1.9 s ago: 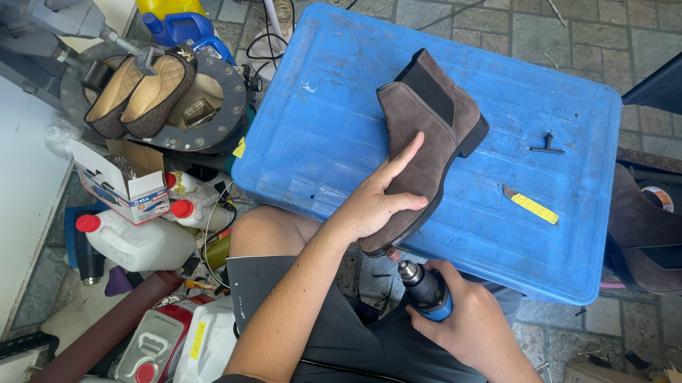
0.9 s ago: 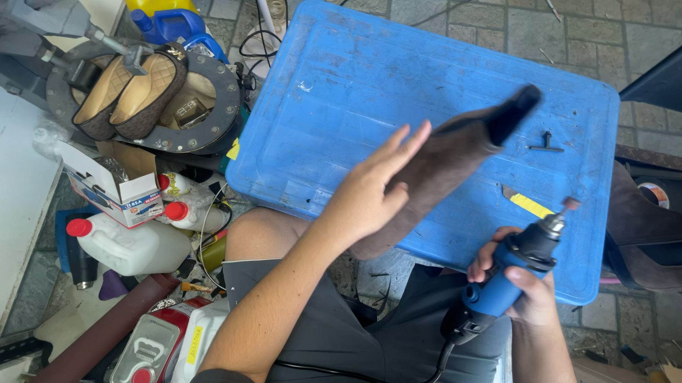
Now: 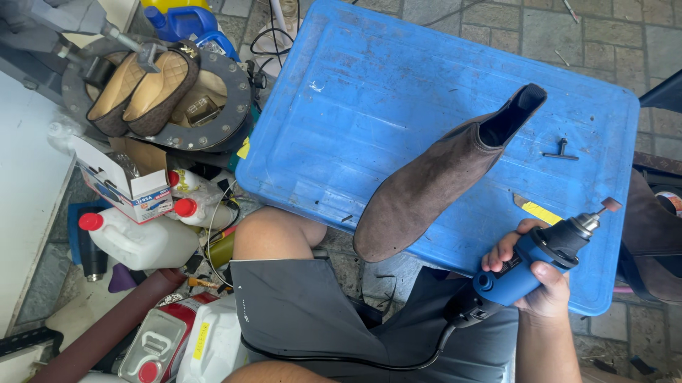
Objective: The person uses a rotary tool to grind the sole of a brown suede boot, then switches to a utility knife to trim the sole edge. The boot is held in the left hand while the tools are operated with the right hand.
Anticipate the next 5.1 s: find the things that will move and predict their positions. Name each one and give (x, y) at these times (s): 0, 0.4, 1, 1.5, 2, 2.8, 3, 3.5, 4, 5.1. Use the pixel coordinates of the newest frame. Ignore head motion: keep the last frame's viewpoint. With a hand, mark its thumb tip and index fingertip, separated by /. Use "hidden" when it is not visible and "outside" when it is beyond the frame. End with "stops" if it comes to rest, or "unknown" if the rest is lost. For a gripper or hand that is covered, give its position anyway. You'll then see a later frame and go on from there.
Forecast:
brown suede ankle boot: (441, 177) (441, 177) (441, 177) (468, 174) (417, 168) (447, 166) (455, 163) (452, 160) stops
blue and black rotary tool: (525, 271) (522, 271) (520, 277) (531, 281) (508, 331) (493, 328) (491, 325) (487, 320) (484, 316) (469, 320)
left hand: (295, 328)/(282, 278) (210, 309)/(165, 246) (299, 327)/(238, 230) (445, 255)/(420, 165) (432, 216)/(417, 189) (441, 247)/(447, 227) (450, 244)/(465, 220) (449, 248)/(466, 221) (440, 243)/(466, 222) (452, 256)/(460, 218)
right hand: (540, 268)/(522, 235) (542, 267)/(523, 232) (544, 272)/(525, 237) (549, 274)/(534, 233) (473, 330)/(494, 287) (456, 329)/(479, 289) (454, 326)/(479, 287) (451, 322)/(477, 281) (449, 320)/(472, 279) (435, 322)/(458, 283)

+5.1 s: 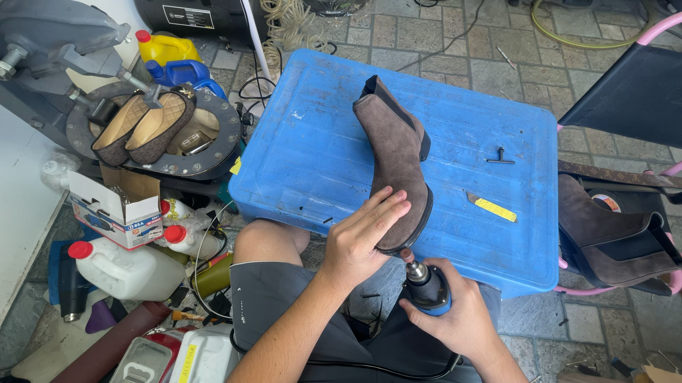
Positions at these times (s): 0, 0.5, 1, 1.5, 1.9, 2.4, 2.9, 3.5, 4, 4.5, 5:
blue and black rotary tool: (432, 299) (443, 288) (437, 292) (434, 294) (431, 294) (439, 284) stops
left hand: (410, 240)/(407, 201) (410, 234)/(403, 197) (412, 240)/(399, 200) (404, 235)/(399, 199) (409, 238)/(398, 199) (403, 234)/(396, 197) (404, 234)/(392, 197) stops

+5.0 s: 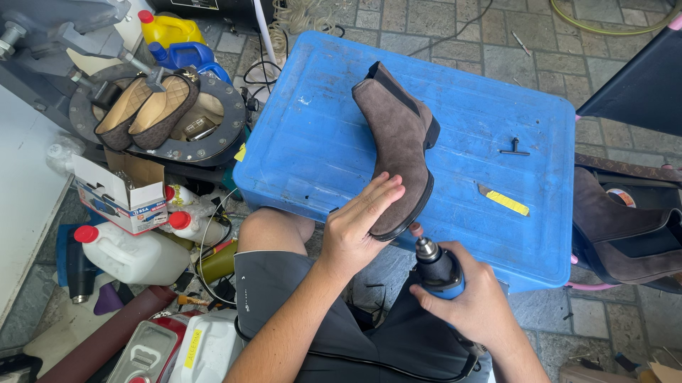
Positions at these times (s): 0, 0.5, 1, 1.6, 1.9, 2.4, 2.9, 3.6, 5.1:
brown suede ankle boot: (401, 145) (402, 145) (381, 148) (318, 249) (354, 276) (379, 262) (386, 258) stops
blue and black rotary tool: (443, 280) (438, 285) (460, 289) (466, 273) (480, 266) (491, 324) (478, 339) (454, 344) (449, 336)
left hand: (411, 225)/(399, 186) (416, 229)/(402, 187) (386, 204)/(365, 170) (334, 294)/(328, 264) (407, 314)/(409, 286) (418, 293)/(422, 265) (411, 290)/(422, 266) stops
right hand: (414, 292)/(430, 253) (411, 296)/(424, 258) (433, 291)/(444, 256) (457, 257)/(461, 238) (461, 251)/(467, 231) (463, 334)/(470, 288) (448, 349)/(461, 312) (422, 348)/(438, 313) (422, 343)/(434, 310)

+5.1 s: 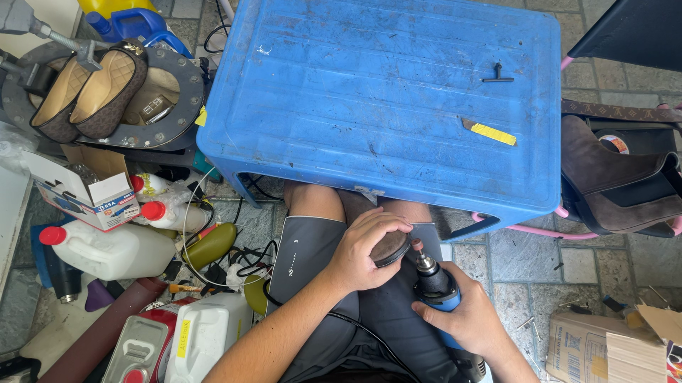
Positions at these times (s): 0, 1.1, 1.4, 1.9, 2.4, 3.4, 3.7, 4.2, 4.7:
brown suede ankle boot: (373, 229) (372, 228) (373, 229) (373, 229) (375, 229) (360, 229) (368, 255) (373, 249) (382, 253)
blue and black rotary tool: (442, 299) (437, 299) (434, 300) (428, 307) (447, 299) (474, 300) (504, 294) (479, 300) (486, 305)
left hand: (398, 256)/(407, 229) (400, 256)/(407, 228) (401, 256)/(407, 228) (404, 260)/(407, 229) (400, 256)/(407, 228) (422, 230)/(412, 205) (449, 253)/(437, 223) (404, 246)/(428, 228) (429, 251)/(438, 234)
right hand: (414, 309)/(426, 274) (410, 313)/(422, 274) (408, 313)/(419, 269) (400, 322)/(413, 284) (420, 309)/(429, 276) (446, 309)/(456, 269) (469, 306)/(479, 261) (447, 313)/(461, 270) (456, 316)/(471, 277)

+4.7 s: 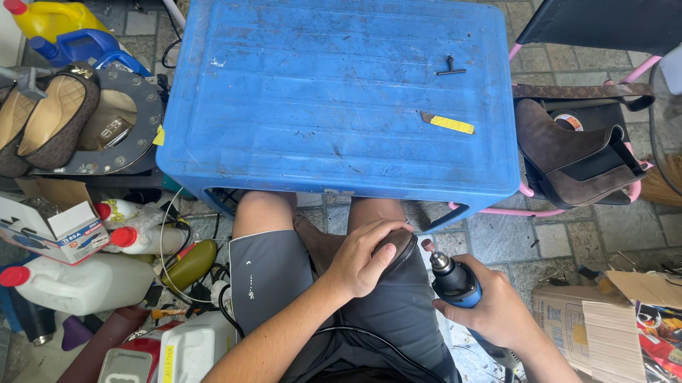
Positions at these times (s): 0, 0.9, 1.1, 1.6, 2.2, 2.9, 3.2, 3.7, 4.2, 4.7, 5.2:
blue and black rotary tool: (461, 293) (454, 291) (453, 293) (451, 298) (448, 297) (454, 294) (457, 287) (451, 292) (447, 295) (451, 295) (453, 290)
right hand: (434, 307)/(446, 267) (426, 307)/(436, 265) (425, 309)/(435, 267) (423, 316)/(434, 272) (421, 313)/(434, 270) (427, 309)/(440, 267) (428, 305)/(437, 266) (425, 307)/(438, 264) (425, 308)/(439, 266) (427, 305)/(441, 264) (428, 303)/(445, 263)

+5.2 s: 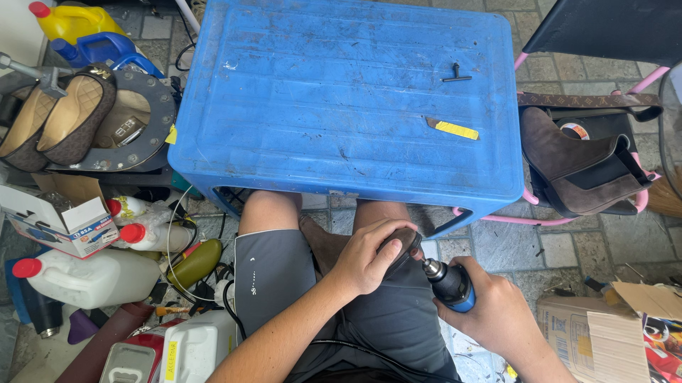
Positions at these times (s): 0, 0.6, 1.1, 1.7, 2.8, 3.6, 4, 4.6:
brown suede ankle boot: (355, 250) (356, 251) (355, 250) (354, 251) (355, 250) (354, 252) (351, 255) (352, 269)
left hand: (402, 239)/(414, 228) (402, 240)/(415, 229) (400, 239)/(413, 227) (400, 239)/(415, 230) (401, 238)/(413, 228) (401, 238)/(413, 228) (406, 240)/(413, 225) (418, 230)/(415, 224)

